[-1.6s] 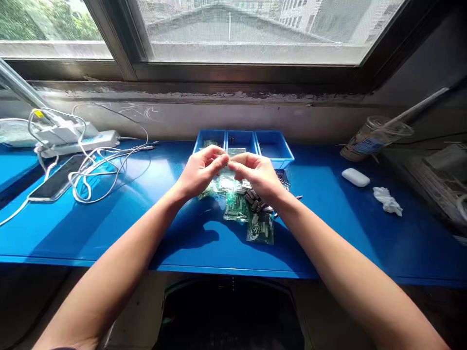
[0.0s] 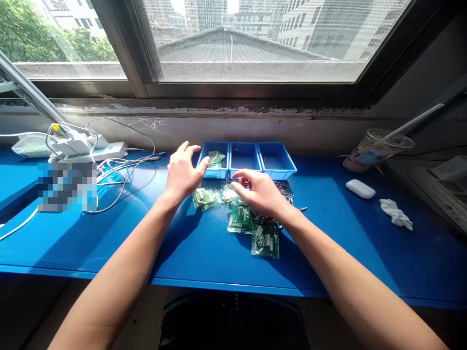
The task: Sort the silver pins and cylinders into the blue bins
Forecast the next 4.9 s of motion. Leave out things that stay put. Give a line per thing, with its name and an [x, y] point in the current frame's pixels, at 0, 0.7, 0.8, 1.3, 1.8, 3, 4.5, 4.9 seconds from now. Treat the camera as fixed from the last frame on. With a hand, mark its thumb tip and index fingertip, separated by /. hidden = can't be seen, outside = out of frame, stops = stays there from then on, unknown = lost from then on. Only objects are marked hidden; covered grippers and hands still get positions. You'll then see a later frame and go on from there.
small green plastic parts packet: [231, 194] [233, 182] [232, 173] [235, 165] [235, 174] [221, 157] [217, 163] [217, 163]
left hand: [208, 159]/[201, 149] [232, 177]/[232, 171] [235, 180]/[231, 166] [237, 173]/[228, 173] [217, 174]/[229, 166] [213, 157]/[214, 155] [227, 170]/[230, 167] [227, 170]/[230, 166]
right hand: [231, 185]/[230, 180] [234, 177]/[228, 171] [237, 172]/[233, 165] [231, 177]/[232, 173] [247, 174]/[234, 162] [236, 185]/[230, 161] [219, 205]/[213, 206] [219, 204]/[214, 205]

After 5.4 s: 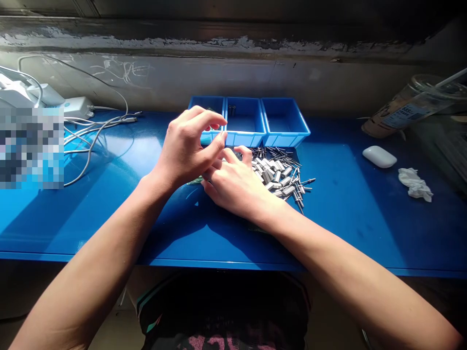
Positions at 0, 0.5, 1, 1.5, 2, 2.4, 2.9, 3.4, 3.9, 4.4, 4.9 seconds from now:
small green plastic parts packet: hidden hidden hidden [237, 141] [230, 119] [230, 125] [151, 33] [209, 114] stops
small green plastic parts packet: hidden hidden hidden [228, 160] [228, 160] [228, 160] [228, 160] [228, 160] [228, 152] [229, 143] [229, 135]
left hand: [224, 135]/[228, 129] [227, 137]/[232, 133] [217, 109]/[222, 125] [238, 151]/[233, 137] [237, 137]/[224, 139] [241, 147]/[228, 142] [155, 64]/[152, 45] [202, 131]/[208, 129] [212, 134]/[211, 120] [207, 117]/[213, 120] [212, 109]/[221, 129]
right hand: [211, 176]/[203, 175] [214, 174]/[205, 176] [217, 162]/[204, 160] [250, 128]/[245, 118] [224, 133]/[226, 130] [224, 136]/[228, 139] [224, 148]/[225, 136] [203, 205]/[200, 183] [211, 178]/[210, 164] [212, 177]/[207, 182] [243, 124]/[237, 121]

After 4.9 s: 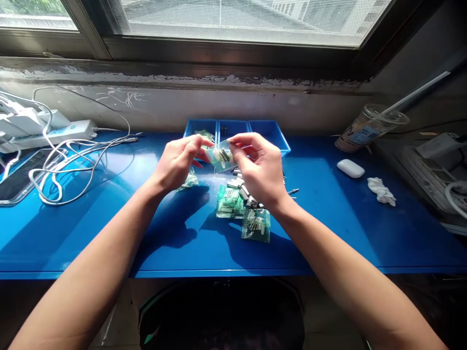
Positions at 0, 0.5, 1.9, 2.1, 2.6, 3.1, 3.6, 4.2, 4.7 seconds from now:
small green plastic parts packet: [220, 156] [216, 148] [202, 139] [202, 139] [202, 139] [202, 139] [202, 139] [202, 139] hidden
bright green plastic parts packet: hidden hidden [226, 200] [225, 198] [226, 187] [230, 155] [226, 146] [227, 145] [228, 139]
left hand: [206, 136]/[214, 149] [223, 160]/[219, 163] [195, 140]/[199, 136] [204, 146]/[205, 144] [215, 143]/[220, 145] [232, 159]/[227, 161] [231, 154]/[221, 158] [232, 157]/[217, 163] [223, 145]/[218, 143]
right hand: [232, 146]/[226, 144] [220, 152]/[223, 143] [215, 223]/[217, 195] [217, 213]/[216, 197] [224, 173]/[215, 174] [236, 142]/[231, 134] [222, 149]/[226, 154] [220, 151]/[225, 157] [225, 145]/[230, 151]

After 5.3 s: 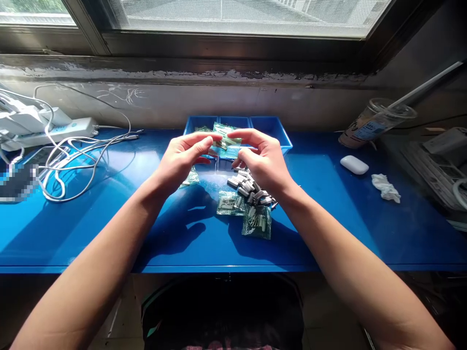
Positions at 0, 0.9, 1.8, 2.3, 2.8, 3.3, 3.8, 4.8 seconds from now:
bright green plastic parts packet: [226, 139] [199, 133] stops
small green plastic parts packet: [231, 203] [226, 206] [224, 166] [222, 154] [219, 144] [221, 138] [219, 136] [212, 129]
left hand: [217, 137]/[222, 139] [208, 149]/[203, 137] [214, 143]/[225, 160] [232, 160]/[223, 159] [231, 153]/[218, 153] [233, 157]/[224, 158] [233, 155]/[221, 157] [215, 136]/[208, 137]
right hand: [237, 154]/[226, 137] [219, 221]/[219, 209] [225, 158]/[219, 162] [224, 151]/[224, 138] [220, 154]/[221, 153] [222, 148]/[226, 147] [219, 151]/[222, 152] [221, 153]/[223, 143]

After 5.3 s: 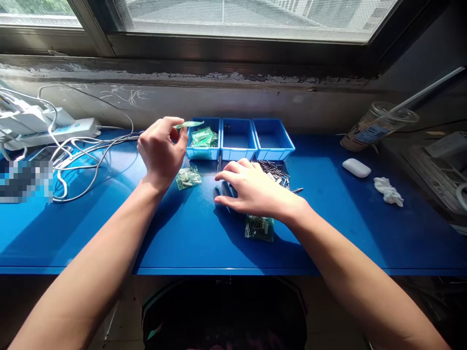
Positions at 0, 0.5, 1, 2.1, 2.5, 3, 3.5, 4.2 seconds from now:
small green plastic parts packet: [190, 124] [205, 138] [205, 138] hidden hidden hidden hidden hidden
small green plastic parts packet: [188, 177] [188, 177] [188, 177] [204, 138] stops
left hand: [187, 127]/[186, 123] [195, 141]/[196, 137] [209, 151]/[207, 142] [213, 154]/[214, 142] [220, 166]/[224, 146] [222, 170]/[225, 145] [223, 170]/[226, 146] unknown
right hand: [216, 197]/[215, 180] [221, 190]/[215, 185] [229, 182]/[224, 179] [223, 197]/[225, 196] [227, 151]/[221, 149] [236, 131]/[230, 131] [239, 132]/[237, 133] [236, 126]/[232, 128]

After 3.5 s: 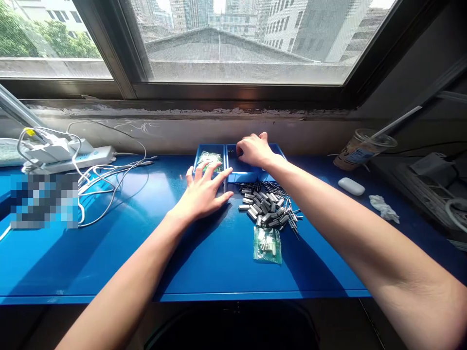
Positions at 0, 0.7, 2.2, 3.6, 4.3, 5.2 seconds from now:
green plastic packet of metal parts: [267, 245] [267, 245] [267, 245] [245, 230] [248, 188] [239, 181]
right hand: [242, 156]/[240, 157] [240, 151]/[235, 152] [237, 192]/[245, 187] [241, 240]/[244, 229] [237, 195]/[241, 188] [240, 188]/[241, 185]

